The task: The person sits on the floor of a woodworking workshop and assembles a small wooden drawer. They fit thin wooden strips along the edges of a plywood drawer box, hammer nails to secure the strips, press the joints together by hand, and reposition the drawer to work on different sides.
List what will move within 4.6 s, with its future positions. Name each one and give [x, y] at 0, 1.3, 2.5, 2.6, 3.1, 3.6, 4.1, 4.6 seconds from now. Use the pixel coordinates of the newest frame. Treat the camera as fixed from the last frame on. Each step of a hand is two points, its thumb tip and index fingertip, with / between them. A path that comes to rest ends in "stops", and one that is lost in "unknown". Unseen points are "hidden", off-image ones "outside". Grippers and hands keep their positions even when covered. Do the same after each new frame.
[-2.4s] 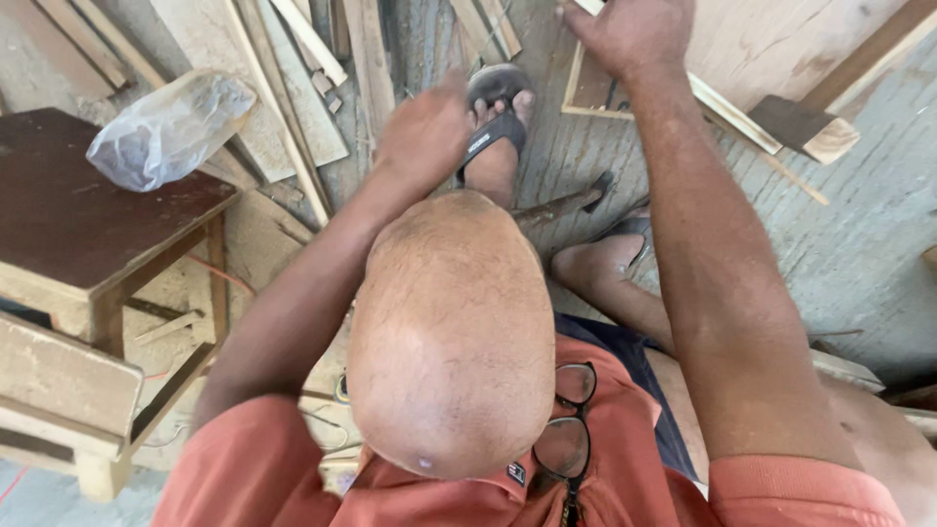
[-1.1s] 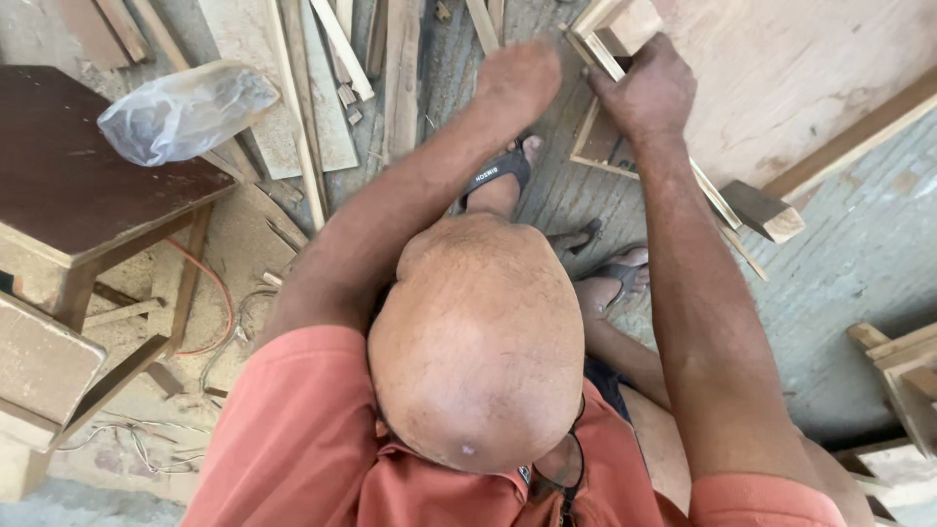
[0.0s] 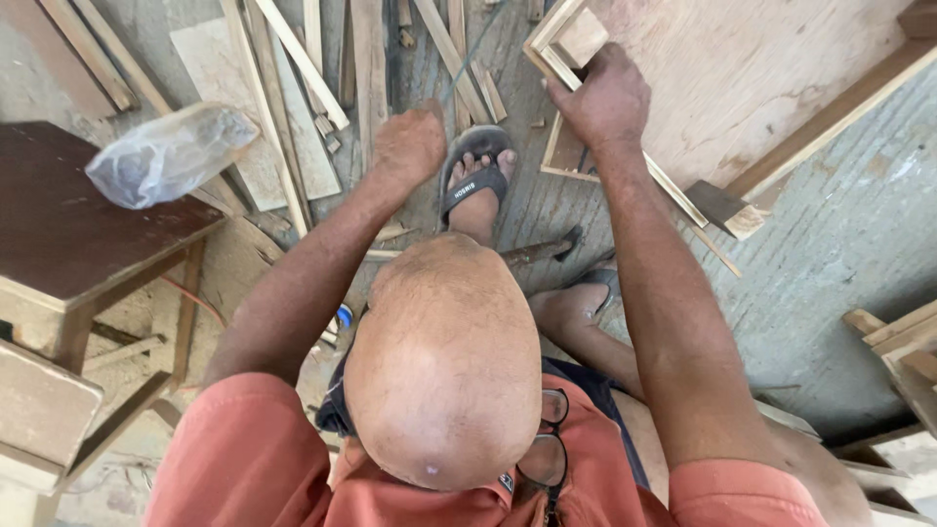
plywood drawer box with edge strips: [725, 88] [732, 76] [932, 69] [931, 91] [791, 133] [746, 151] [732, 84] [793, 83]
blue hacksaw blade: [467, 62] [442, 96] [359, 13] [353, 23] outside outside outside outside
left hand: [435, 130]/[433, 123] [385, 231]/[382, 221] [394, 183]/[391, 173] [386, 182]/[383, 172] [515, 91]/[513, 54] [587, 51]/outside [556, 17]/outside [613, 30]/outside
right hand: [544, 78]/[585, 59] [644, 195]/[693, 147] outside outside [722, 44]/[775, 35] outside [602, 154]/[590, 134] [656, 175]/[627, 152]

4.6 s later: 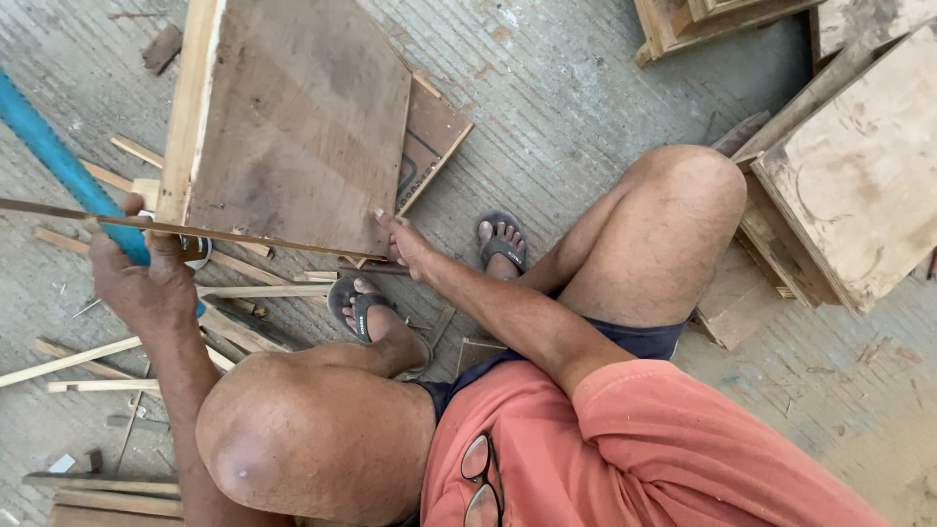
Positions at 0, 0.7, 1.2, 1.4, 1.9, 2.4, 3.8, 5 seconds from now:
plywood drawer box with edge strips: [293, 124] [256, 145] [269, 138] [272, 134] [295, 126] [308, 142] [232, 148] [232, 148]
blue hacksaw blade: [61, 164] [91, 233] [235, 247] [244, 245] [297, 254] [315, 247] [261, 255] [252, 270]
left hand: [173, 225]/[141, 218] [164, 270]/[175, 259] [278, 264]/[286, 264] [284, 272]/[292, 274] [333, 274]/[335, 276] [350, 254]/[347, 252] [280, 296]/[278, 293] [263, 311]/[265, 313]
right hand: [369, 199]/[371, 207] [389, 161]/[386, 169] [395, 111]/[421, 106] [388, 92]/[419, 90] [434, 53]/[431, 59] [440, 93]/[443, 85] [288, 255]/[221, 239] [278, 263]/[253, 250]

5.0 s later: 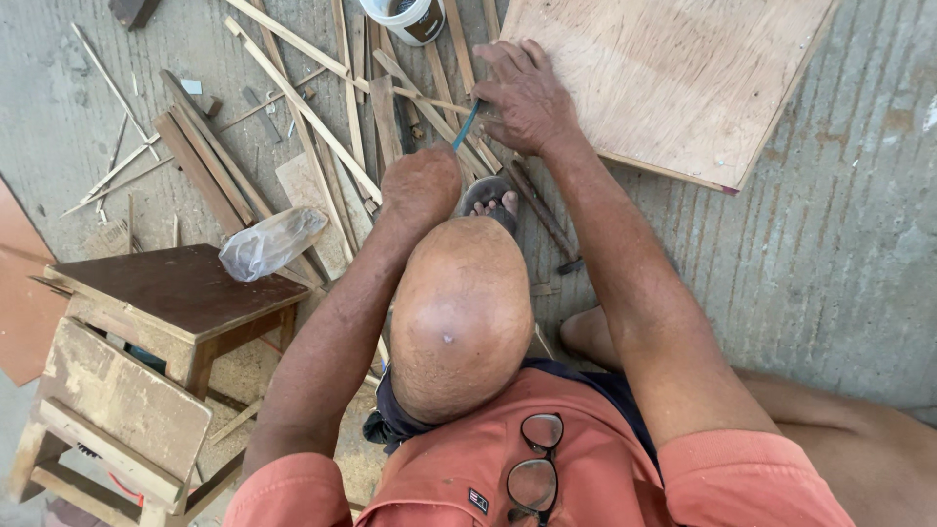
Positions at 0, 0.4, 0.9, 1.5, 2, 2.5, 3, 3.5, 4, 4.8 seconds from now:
plywood drawer box with edge strips: [662, 70] [662, 70] [662, 70] [662, 70] [662, 70] [662, 70] [662, 70] [662, 70] [662, 70] [625, 106]
blue hacksaw blade: [467, 123] [478, 101] [465, 133] [466, 138] [465, 142] [467, 143] [468, 141] [467, 143] [468, 161] [463, 176]
left hand: [442, 167]/[439, 166] [464, 133]/[462, 131] [444, 188]/[434, 183] [443, 192]/[435, 188] [443, 205]/[434, 200] [448, 199]/[435, 192] [451, 192]/[441, 186] [452, 191]/[443, 184] [455, 209]/[441, 202] [431, 184]/[430, 171]
right hand: [485, 130]/[480, 100] [474, 123]/[474, 61] [482, 123]/[487, 22] [479, 123]/[487, 39] [479, 124]/[488, 42] unknown

